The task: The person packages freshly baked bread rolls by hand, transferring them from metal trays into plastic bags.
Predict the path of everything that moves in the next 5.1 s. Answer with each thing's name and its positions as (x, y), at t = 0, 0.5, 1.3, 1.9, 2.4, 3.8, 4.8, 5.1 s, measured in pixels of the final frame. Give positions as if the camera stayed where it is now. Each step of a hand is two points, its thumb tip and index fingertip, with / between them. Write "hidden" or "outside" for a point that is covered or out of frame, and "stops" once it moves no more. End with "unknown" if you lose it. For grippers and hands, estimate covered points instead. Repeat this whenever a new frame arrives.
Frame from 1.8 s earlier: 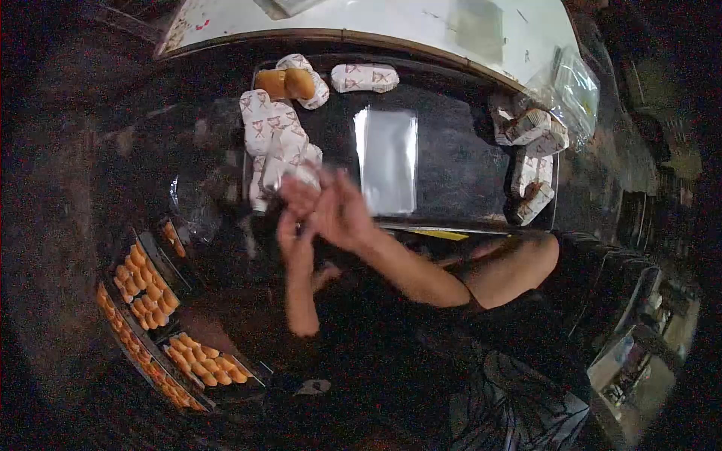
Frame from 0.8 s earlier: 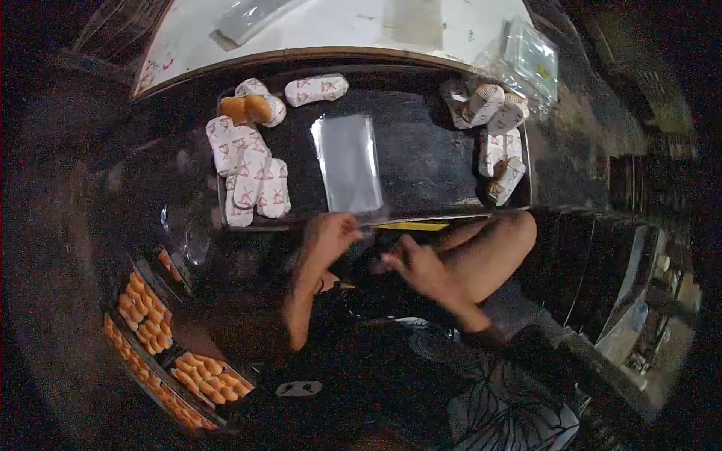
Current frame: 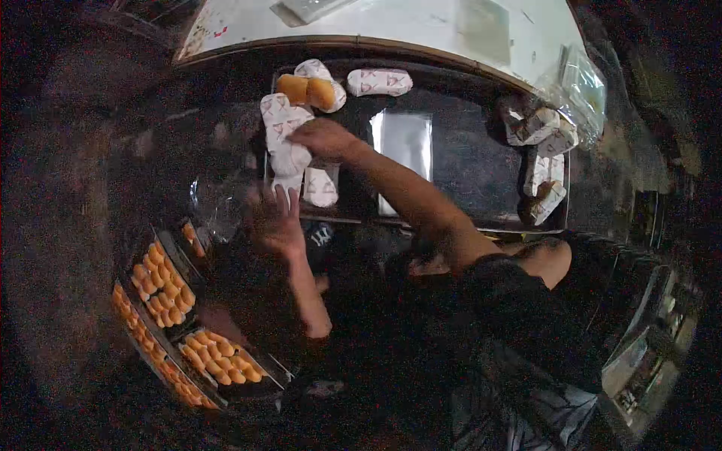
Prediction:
bread roll in paper liner: (291, 156) (384, 237) hidden hidden hidden hidden hidden hidden
bread roll in paper liner: (534, 126) (534, 126) (534, 126) (534, 126) (487, 210) hidden hidden hidden
bread roll in paper liner: hidden hidden hidden hidden hidden (537, 183) (489, 177) (479, 222)
clear plastic bag: (276, 201) (357, 205) hidden hidden hidden hidden hidden hidden
clear plastic bag: hidden hidden (401, 226) (440, 210) (394, 180) hidden hidden hidden
clear plastic bag: hidden hidden hidden hidden hidden (400, 222) (388, 178) (377, 174)
left hand: (245, 219)/(253, 194) (350, 213)/(357, 185) (395, 227)/(393, 223) (445, 202)/(440, 185) (376, 168)/(393, 161) (392, 225)/(390, 223) (371, 177)/(390, 164) (361, 176)/(381, 155)
right hand: (308, 159)/(298, 138) (385, 231)/(405, 176) (409, 260)/(408, 247) (473, 203)/(452, 190) (494, 209)/(484, 198) (413, 243)/(415, 233) (500, 191)/(504, 178) (484, 216)/(487, 197)

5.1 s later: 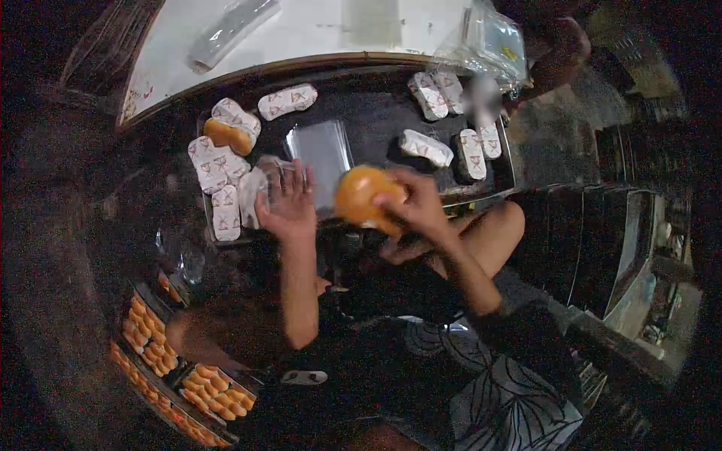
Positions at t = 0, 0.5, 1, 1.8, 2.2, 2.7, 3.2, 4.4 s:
bread roll in paper liner: (369, 198) (331, 233) (307, 228) (290, 218) (325, 183) hidden hidden hidden
bread roll in paper liner: (425, 148) (425, 148) (425, 148) (425, 148) (425, 148) (425, 148) (425, 148) (328, 222)
clear plastic bag: (276, 184) (280, 159) (290, 204) (279, 205) (328, 182) hidden hidden hidden
clear plastic bag: hidden hidden hidden hidden hidden (339, 233) (310, 196) (288, 172)
left hand: (260, 189)/(278, 166) (301, 201)/(288, 170) (288, 214)/(296, 187) (260, 214)/(281, 184) (328, 222)/(328, 211) (337, 230)/(335, 225) (301, 187)/(311, 177) (309, 222)/(319, 185)
right hand: (379, 192)/(385, 173) (333, 222)/(357, 203) (323, 241)/(347, 202) (320, 252)/(316, 222) (342, 163)/(347, 163) (344, 244)/(347, 235) (347, 201)/(336, 192) (327, 210)/(358, 177)

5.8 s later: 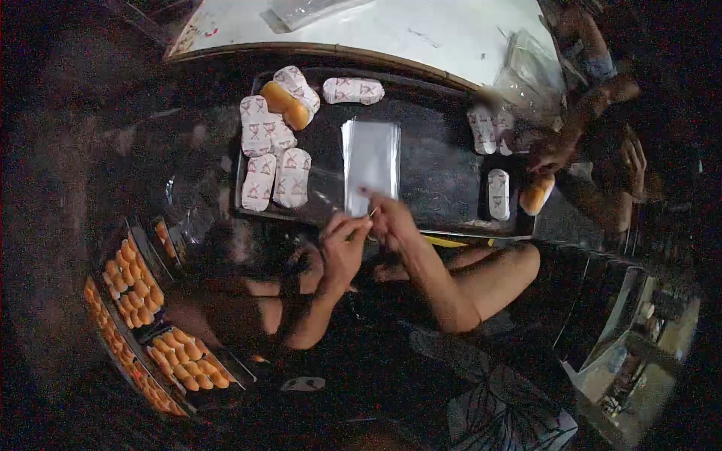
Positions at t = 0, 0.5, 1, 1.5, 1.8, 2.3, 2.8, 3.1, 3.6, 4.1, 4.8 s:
bread roll in paper liner: (292, 177) (285, 186) (331, 225) (358, 245) (347, 218) (486, 76) outside outside outside hidden hidden
bread roll in paper liner: (285, 105) (285, 105) (285, 105) (285, 105) (285, 105) (285, 105) (285, 105) (285, 105) (285, 105) (343, 181) (365, 246)
clear plastic bag: (338, 200) (236, 205) (284, 194) (327, 181) (336, 191) (482, 74) outside outside outside hidden hidden
clear plastic bag: hidden hidden hidden hidden hidden hidden (351, 203) (373, 230) (278, 175) (246, 185) (323, 162)
left hand: (366, 228)/(363, 212) (220, 211)/(231, 195) (261, 210)/(269, 180) (338, 230)/(328, 194) (354, 236)/(350, 213) (368, 227)/(367, 215) (351, 229)/(356, 224) (368, 224)/(366, 222) (268, 194)/(291, 181) (219, 197)/(233, 177) (337, 198)/(306, 170)
right hand: (364, 194)/(357, 187) (287, 179)/(268, 172) (324, 215)/(347, 165) (356, 220)/(378, 189) (367, 226)/(390, 199) (448, 42)/(447, 39) (361, 250)/(366, 249) (368, 235)/(375, 233) (326, 179)/(303, 174) (339, 185)/(346, 177) (379, 247)/(372, 213)

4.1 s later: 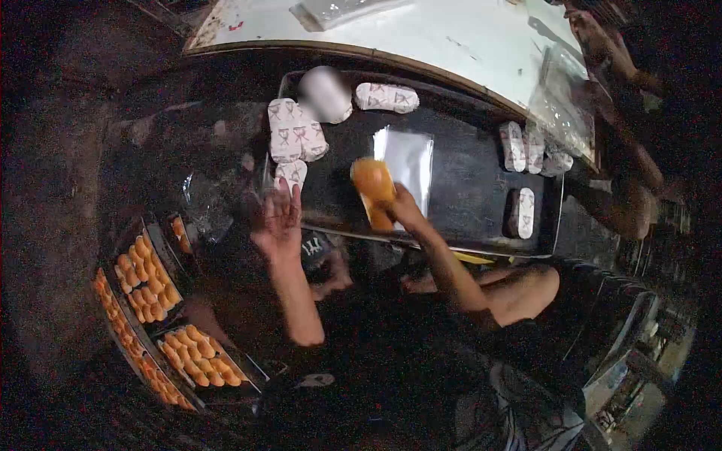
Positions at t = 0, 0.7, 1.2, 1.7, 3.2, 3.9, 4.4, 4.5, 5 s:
bread roll in paper liner: (376, 194) (404, 274) (406, 311) (434, 285) (427, 257) (397, 261) (456, 186) (542, 100) hidden
clear plastic bag: (276, 197) (371, 189) (399, 207) (337, 203) (394, 203) (397, 240) (458, 191) (544, 101) hidden
left hand: (247, 209)/(262, 188) (384, 229)/(351, 195) (374, 254)/(386, 213) (319, 194)/(335, 181) (376, 226)/(382, 188) (395, 245)/(377, 207) (430, 257)/(421, 233) (402, 241)/(401, 225) (389, 242)/(390, 237)
right hand: (372, 200)/(379, 190) (421, 280)/(414, 242) (406, 319)/(405, 250) (458, 262)/(462, 240) (440, 250)/(440, 233) (414, 286)/(437, 240) (478, 163)/(477, 169) (511, 106)/(527, 88) (402, 285)/(403, 279)

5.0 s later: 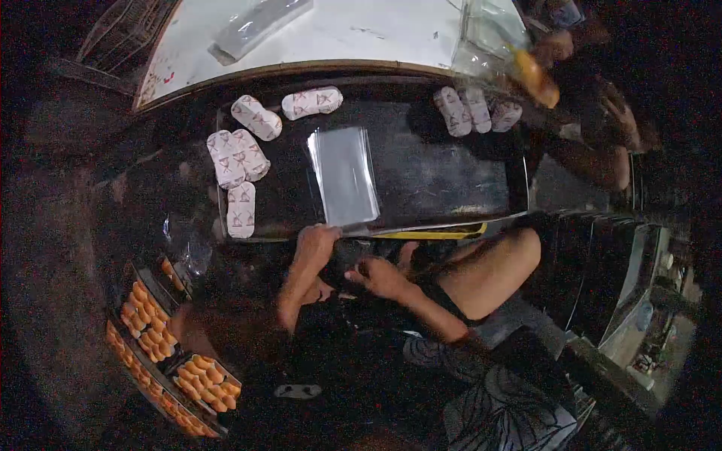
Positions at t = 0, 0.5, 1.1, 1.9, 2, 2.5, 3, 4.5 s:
stack of clear plastic bags: (344, 176) (344, 176) (344, 176) (344, 176) (344, 176) (345, 170) (249, 216) (248, 227)
bread roll in paper liner: (311, 103) (311, 103) (299, 202) (280, 212) (292, 196) outside hidden hidden
bread roll in paper liner: (256, 117) (256, 117) (256, 117) (256, 117) (256, 117) (256, 117) (256, 117) (280, 105)
joined pair of bread rolls in paper liners: (237, 158) (237, 158) (237, 158) (237, 158) (237, 158) (237, 158) (226, 145) (476, 179)
clear plastic bag: (344, 235) (320, 189) (245, 205) (281, 211) (296, 199) outside hidden hidden
left hand: (336, 238)/(336, 232) (309, 191)/(305, 178) (216, 215)/(227, 192) (281, 219)/(294, 207) (316, 227)/(317, 215) (337, 172)/(320, 175) (245, 228)/(246, 227) (245, 237)/(252, 236)
right hand: (354, 276)/(356, 270) (340, 167)/(319, 159) (314, 199)/(300, 166) (305, 238)/(310, 193) (330, 214)/(331, 190) (354, 179)/(379, 165) (238, 161)/(236, 133) (280, 106)/(276, 94)

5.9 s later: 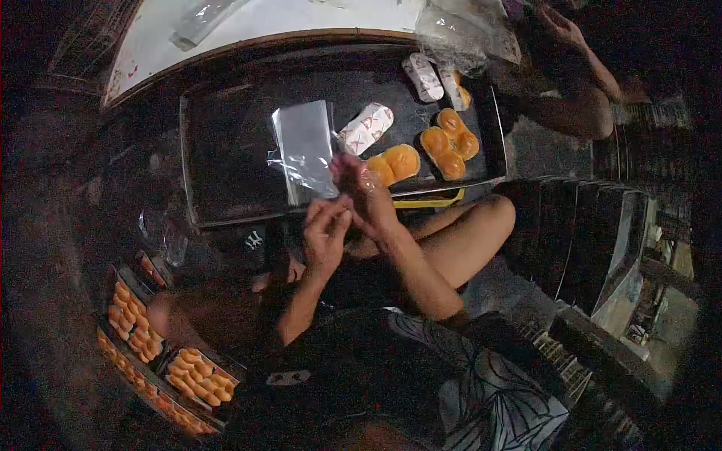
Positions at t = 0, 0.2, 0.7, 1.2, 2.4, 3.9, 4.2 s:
bread roll in paper liner: (365, 129) (365, 129) (365, 129) (365, 129) (365, 129) (303, 201) (317, 229)
bread roll in paper liner: (391, 166) (391, 166) (318, 191) (327, 243) hidden hidden hidden
clear plastic bag: (316, 178) (294, 199) (257, 194) (257, 184) hidden hidden hidden
clear plastic bag: hidden hidden hidden hidden hidden (225, 174) (251, 134)
left hand: (349, 216)/(340, 195) (298, 191)/(302, 178) (250, 198)/(255, 175) (280, 207)/(265, 168) (299, 213)/(297, 211) (248, 194)/(243, 167) (284, 204)/(275, 167)
right hand: (362, 167)/(343, 164) (337, 197)/(331, 180) (320, 219)/(336, 172) (312, 231)/(319, 219) (302, 146)/(306, 114) (300, 212)/(320, 163) (304, 218)/(339, 168)

